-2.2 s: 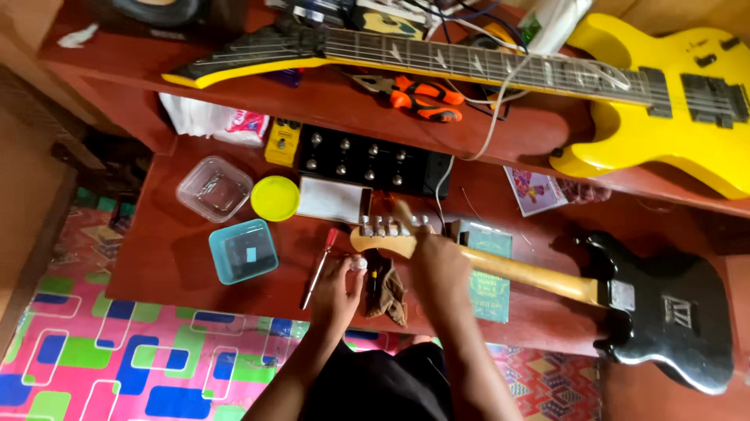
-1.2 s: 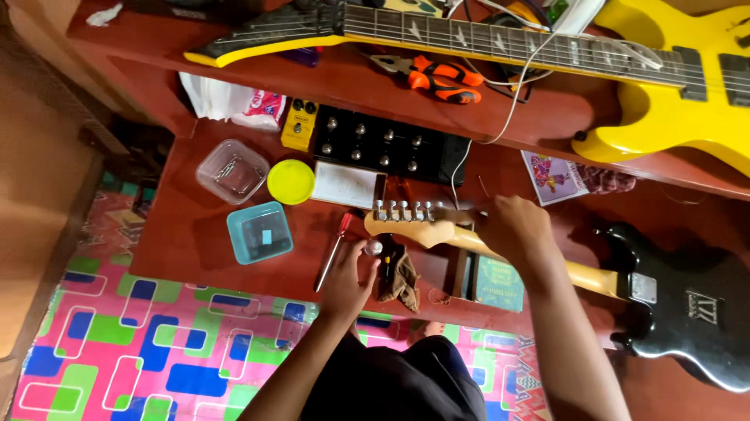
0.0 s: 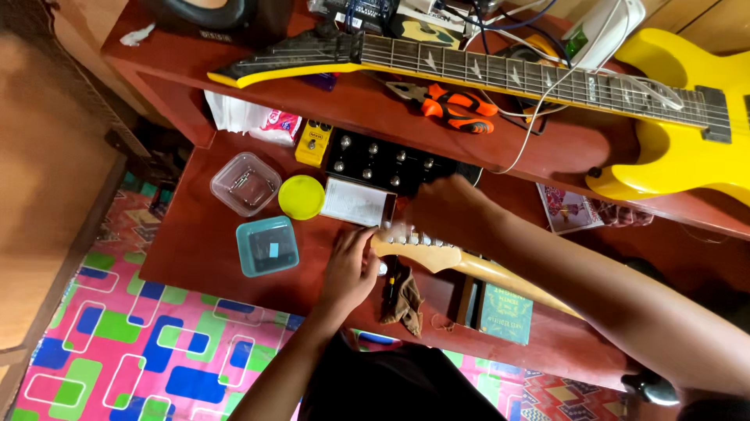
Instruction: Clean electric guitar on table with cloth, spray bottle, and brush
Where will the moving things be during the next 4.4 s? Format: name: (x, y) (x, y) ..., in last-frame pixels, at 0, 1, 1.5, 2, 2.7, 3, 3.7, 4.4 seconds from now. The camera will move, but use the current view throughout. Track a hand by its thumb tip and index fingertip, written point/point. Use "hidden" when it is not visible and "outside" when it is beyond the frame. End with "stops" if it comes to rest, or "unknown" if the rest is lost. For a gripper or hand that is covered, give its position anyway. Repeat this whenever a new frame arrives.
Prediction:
small brush with white and teal handle: (398, 227) (415, 232) (424, 234) (453, 227) (431, 201) (445, 209) (441, 215) (459, 207)
left hand: (371, 252)/(377, 226) (375, 243)/(375, 223) (389, 253)/(383, 224) (424, 251)/(417, 243) (400, 249)/(395, 223) (410, 243)/(405, 218) (417, 242)/(415, 221) (430, 255)/(403, 221)
right hand: (426, 215)/(435, 216) (448, 203)/(452, 208) (436, 223)/(440, 228) (460, 236)/(452, 221) (430, 210)/(417, 206) (434, 214)/(422, 208) (435, 222)/(424, 220) (447, 222)/(439, 215)

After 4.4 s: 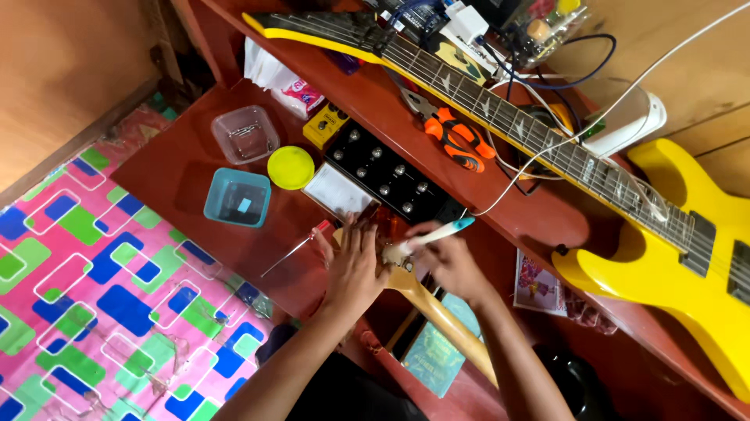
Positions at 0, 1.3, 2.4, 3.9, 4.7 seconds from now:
small brush with white and teal handle: (431, 236) (442, 266) (483, 373) (475, 312) (479, 341)
left hand: (388, 272)/(374, 228) (341, 290)/(326, 239) (334, 272)/(322, 259) (417, 355)/(423, 341) (423, 337)/(430, 317)
right hand: (414, 246)/(409, 236) (431, 271)/(425, 258) (458, 377)/(458, 349) (459, 320)/(460, 314) (474, 334)/(466, 327)

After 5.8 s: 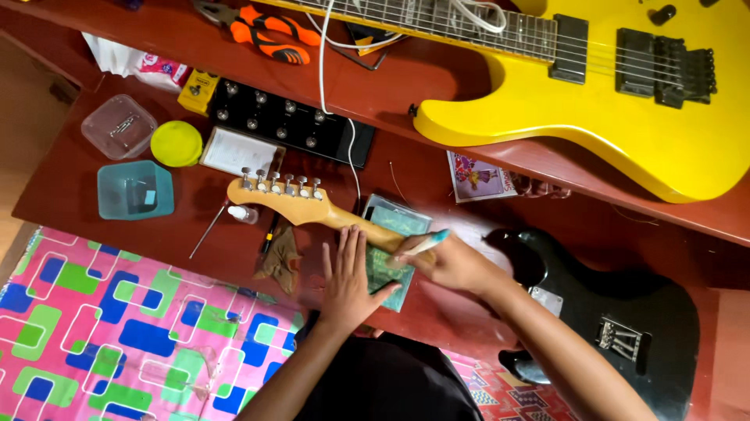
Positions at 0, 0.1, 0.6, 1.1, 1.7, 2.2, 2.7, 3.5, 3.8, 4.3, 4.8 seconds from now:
small brush with white and teal handle: (420, 246) (428, 239) (448, 234) (465, 246) (491, 241) (523, 252) (540, 262) (518, 356) (507, 344) (567, 318) (528, 243)
left hand: (401, 284)/(363, 232) (404, 287)/(370, 231) (415, 290)/(386, 228) (413, 288)/(389, 229) (412, 280)/(385, 225) (448, 295)/(431, 245) (437, 294)/(437, 245) (439, 301)/(447, 251) (436, 306)/(444, 256) (436, 308)/(442, 257) (441, 302)/(449, 253)
right hand: (411, 246)/(400, 245) (414, 251)/(407, 249) (436, 253)/(428, 244) (458, 254)/(454, 248) (484, 253)/(469, 239) (512, 268)/(510, 257) (541, 284)/(531, 276) (530, 354)/(521, 345) (522, 355)/(524, 354) (548, 328)/(552, 325) (539, 248)/(528, 248)

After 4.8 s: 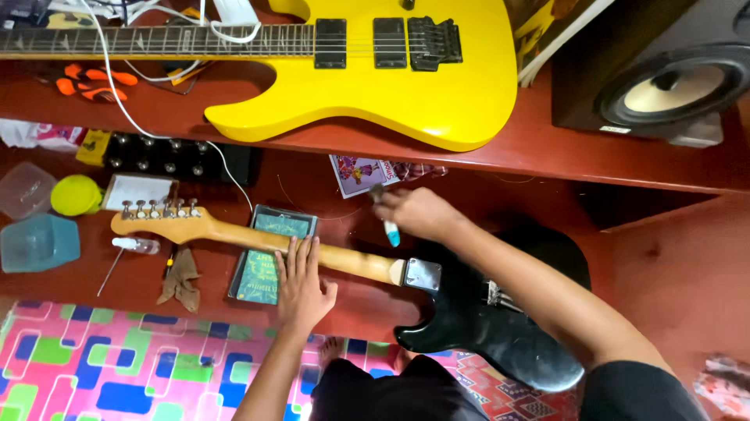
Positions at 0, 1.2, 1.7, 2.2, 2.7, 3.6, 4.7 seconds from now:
small brush with white and teal handle: (386, 215) (600, 408) (529, 351) (534, 308) (552, 318) (574, 306) (553, 309)
left hand: (322, 286)/(314, 238) (326, 292)/(318, 244) (325, 297)/(319, 247) (476, 318)/(474, 306) (499, 298)/(502, 293) (494, 306)/(491, 308) (448, 312)/(464, 295)
right hand: (396, 218)/(387, 220) (575, 391)/(569, 393) (526, 341)/(528, 332) (518, 311)/(515, 301) (540, 318)/(531, 306) (555, 309)/(545, 301) (542, 304)/(539, 300)

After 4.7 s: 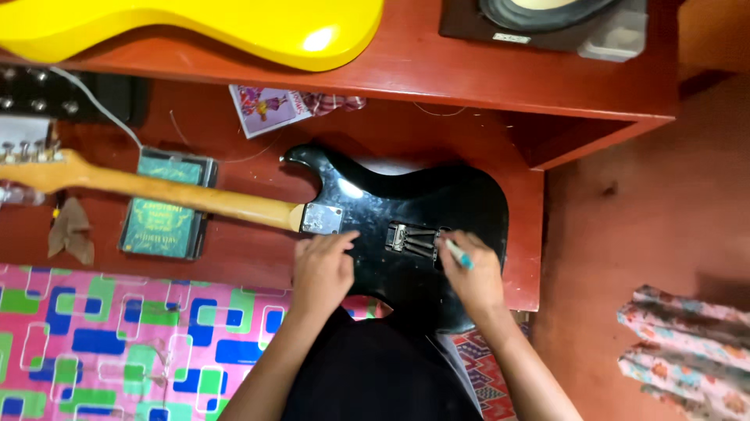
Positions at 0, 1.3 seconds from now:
small brush with white and teal handle: (455, 250) (342, 235)
left hand: (347, 256)/(364, 238) (319, 234)/(331, 210)
right hand: (444, 245)/(442, 242) (325, 238)/(325, 234)

